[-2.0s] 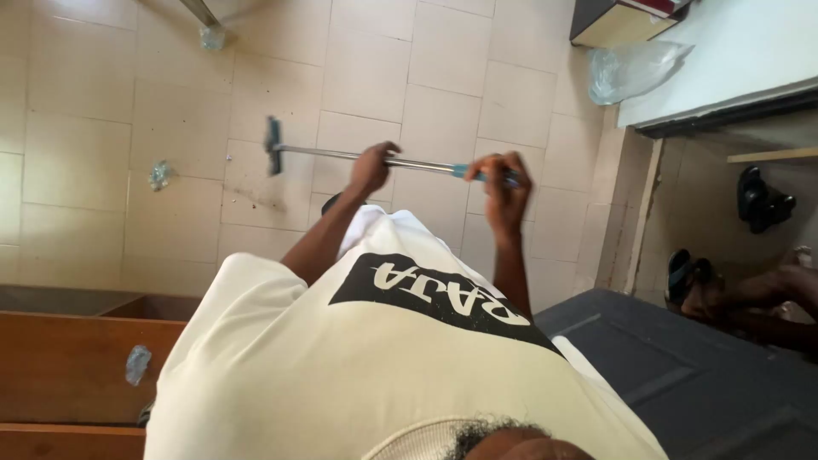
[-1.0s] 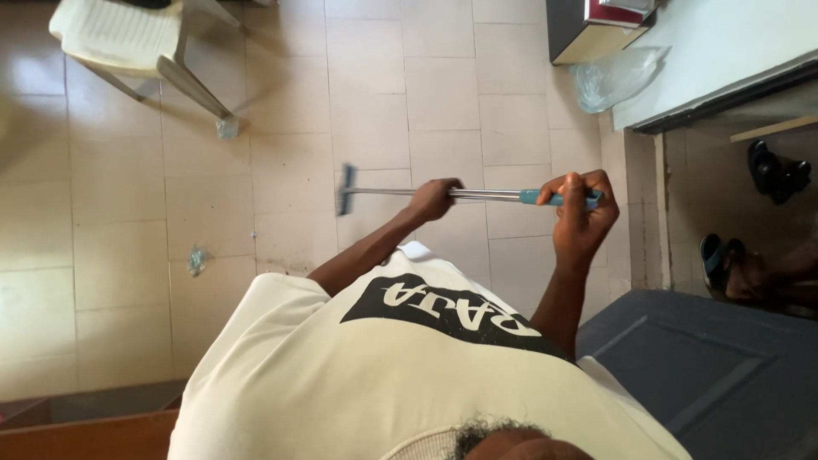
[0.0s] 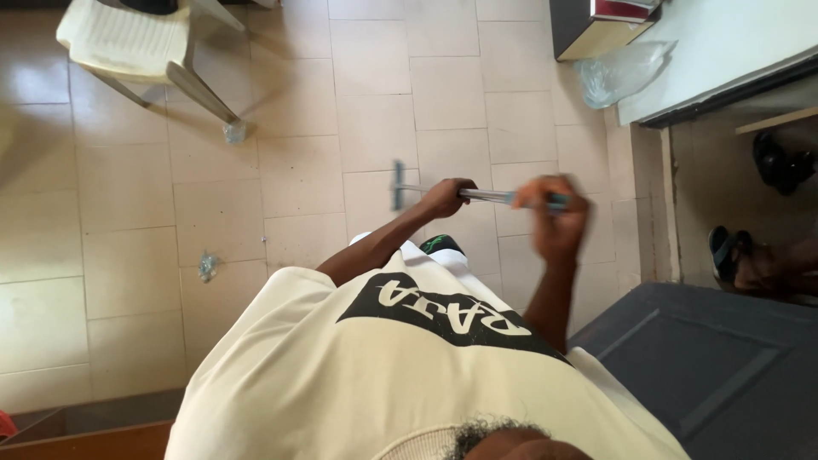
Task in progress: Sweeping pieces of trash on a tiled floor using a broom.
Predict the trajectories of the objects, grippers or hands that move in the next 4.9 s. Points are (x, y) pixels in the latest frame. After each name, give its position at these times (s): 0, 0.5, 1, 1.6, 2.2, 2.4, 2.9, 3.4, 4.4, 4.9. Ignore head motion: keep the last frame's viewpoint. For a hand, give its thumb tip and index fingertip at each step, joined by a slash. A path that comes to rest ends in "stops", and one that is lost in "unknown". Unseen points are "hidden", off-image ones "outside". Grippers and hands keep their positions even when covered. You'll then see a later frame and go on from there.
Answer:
broom with metal pole and teal grip: (468, 194) (440, 184) (496, 155) (491, 145) (447, 144) (439, 140) (459, 128) (444, 126) (477, 83) (472, 89)
left hand: (464, 196)/(476, 193) (436, 188)/(441, 184) (488, 162)/(497, 153) (472, 156)/(487, 150) (438, 158)/(444, 155) (436, 153)/(442, 148) (456, 145)/(466, 138) (440, 146)/(450, 140) (464, 109)/(482, 101) (456, 116)/(463, 109)
right hand: (534, 189)/(529, 198) (540, 152)/(535, 168) (537, 129)/(538, 143) (615, 107)/(609, 125) (523, 91)/(523, 112) (552, 81)/(548, 101) (477, 92)/(486, 106) (564, 63)/(559, 89) (612, 15)/(601, 40) (535, 28)/(536, 44)

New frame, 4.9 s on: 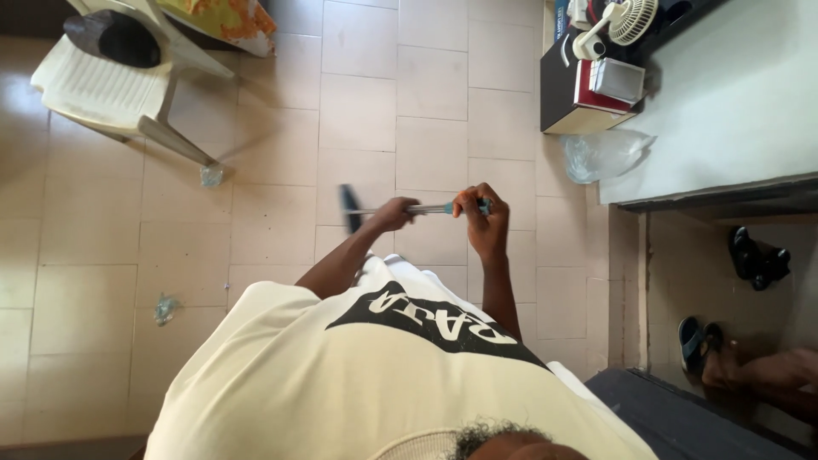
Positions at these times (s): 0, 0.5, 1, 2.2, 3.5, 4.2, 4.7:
broom with metal pole and teal grip: (417, 210) (459, 199) (402, 185) (371, 162) (427, 133) (455, 111) (391, 116)
left hand: (411, 215)/(420, 208) (450, 202)/(465, 197) (406, 196)/(412, 196) (377, 177)/(395, 170) (436, 152)/(437, 152) (448, 132)/(454, 128) (401, 132)/(399, 134)
right hand: (460, 193)/(463, 205) (555, 187)/(554, 199) (454, 148)/(455, 161) (464, 122)/(461, 141) (430, 89)/(440, 103) (493, 66)/(493, 80) (474, 39)/(468, 60)

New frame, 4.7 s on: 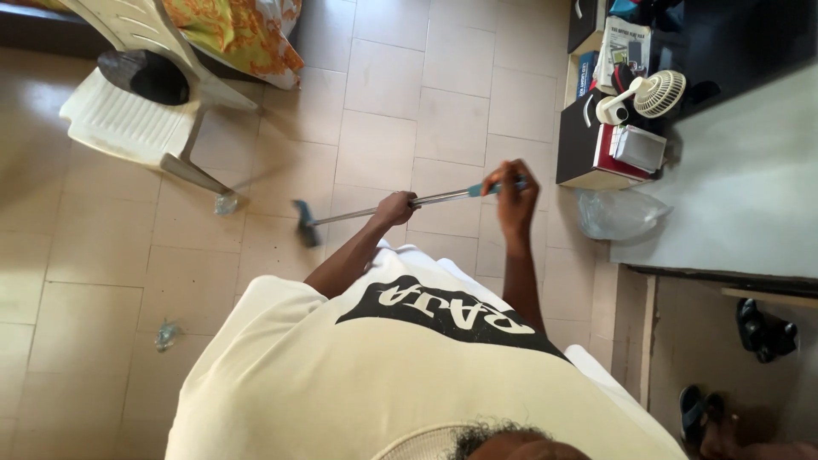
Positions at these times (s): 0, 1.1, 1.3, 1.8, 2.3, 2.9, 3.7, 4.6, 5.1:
broom with metal pole and teal grip: (412, 203) (399, 190) (416, 184) (399, 171) (462, 152) (416, 155) (417, 138) (380, 132) (415, 103)
left hand: (418, 206)/(416, 206) (399, 200)/(406, 195) (418, 193)/(427, 187) (406, 182)/(407, 183) (459, 170)/(462, 166) (421, 165)/(418, 166) (424, 153)/(422, 154) (389, 153)/(389, 154) (426, 129)/(430, 126)
right hand: (505, 164)/(497, 179) (515, 151)/(503, 165) (451, 166)/(448, 175) (460, 124)/(459, 139) (525, 122)/(521, 125) (524, 94)/(519, 108) (479, 78)/(477, 92) (448, 67)/(447, 83) (436, 59)/(441, 67)

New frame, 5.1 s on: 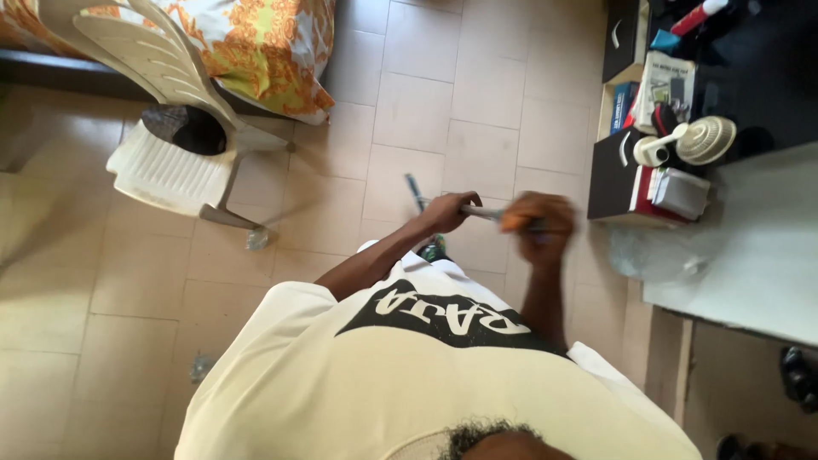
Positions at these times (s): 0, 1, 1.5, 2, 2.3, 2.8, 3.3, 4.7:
broom with metal pole and teal grip: (470, 210) (497, 163) (474, 163) (444, 151) (419, 160) (402, 134) (389, 141) (385, 82)
left hand: (472, 212)/(476, 208) (488, 175)/(495, 173) (462, 176)/(469, 168) (439, 167)/(451, 164) (430, 172)/(433, 168) (410, 149)/(420, 137) (404, 155)/(405, 156) (392, 103)/(397, 102)
right hand: (511, 220)/(514, 219) (528, 143)/(529, 149) (606, 99)/(591, 120) (487, 93)/(495, 115) (539, 75)/(532, 84) (400, 98)/(406, 108) (476, 39)/(473, 65) outside

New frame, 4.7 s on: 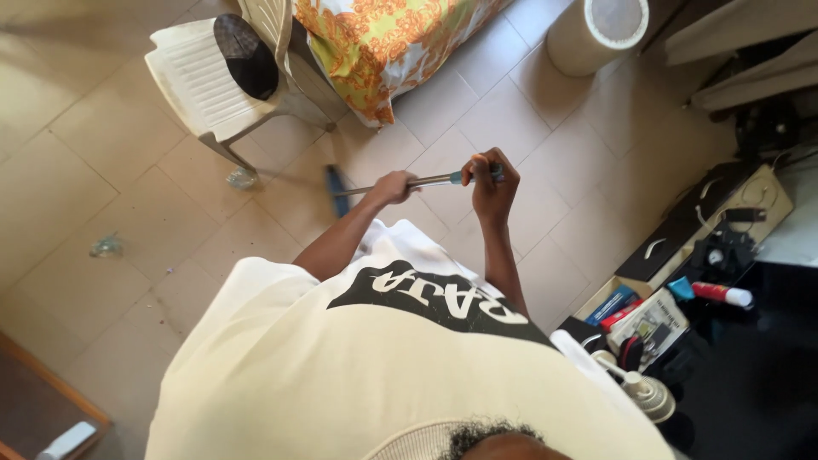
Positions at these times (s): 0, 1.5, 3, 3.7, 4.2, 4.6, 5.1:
broom with metal pole and teal grip: (412, 183) (283, 145) outside outside outside outside outside
left hand: (415, 186)/(420, 188) (335, 154)/(337, 142) (415, 15)/outside outside outside outside outside
right hand: (476, 152)/(476, 173) (292, 113)/(308, 111) outside outside outside outside outside

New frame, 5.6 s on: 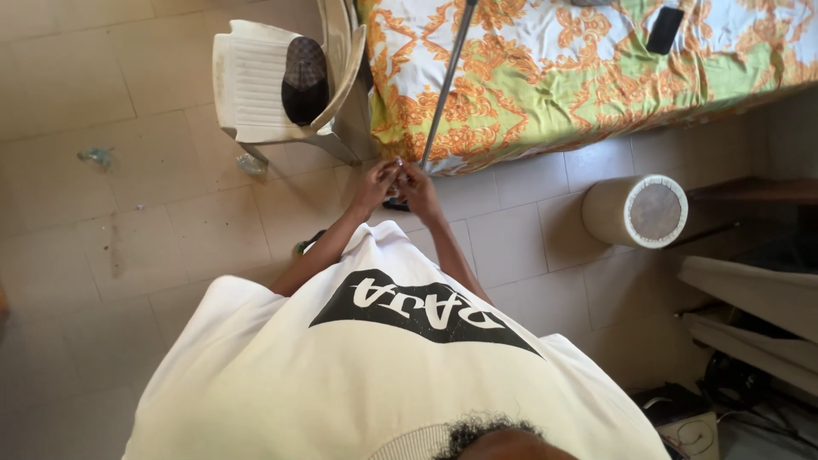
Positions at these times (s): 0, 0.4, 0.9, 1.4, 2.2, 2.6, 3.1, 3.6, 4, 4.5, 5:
white plastic chair with a dark cap: (289, 84) (289, 84) (289, 84) (289, 84) (295, 65) (275, 66) (246, 108) (261, 196) (287, 255) (318, 327) (335, 358)
left hand: (397, 172)/(401, 162) (344, 146)/(356, 144) (331, 120)/(345, 125) (325, 122)/(334, 132) (340, 116)/(347, 122) (318, 132)/(325, 132) (264, 189)/(280, 191) (259, 265)/(271, 266) (276, 323)/(285, 320) (277, 374)/(282, 369) (282, 361)/(280, 360)
right hand: (397, 178)/(396, 159) (351, 139)/(355, 121) (351, 110)/(353, 107) (357, 77)/(377, 83) (349, 88)/(355, 91) (333, 108)/(340, 97) (278, 183)/(292, 171) (268, 277)/(291, 262) (287, 346)/(310, 330) (284, 414)/(301, 404) (266, 413)/(270, 407)

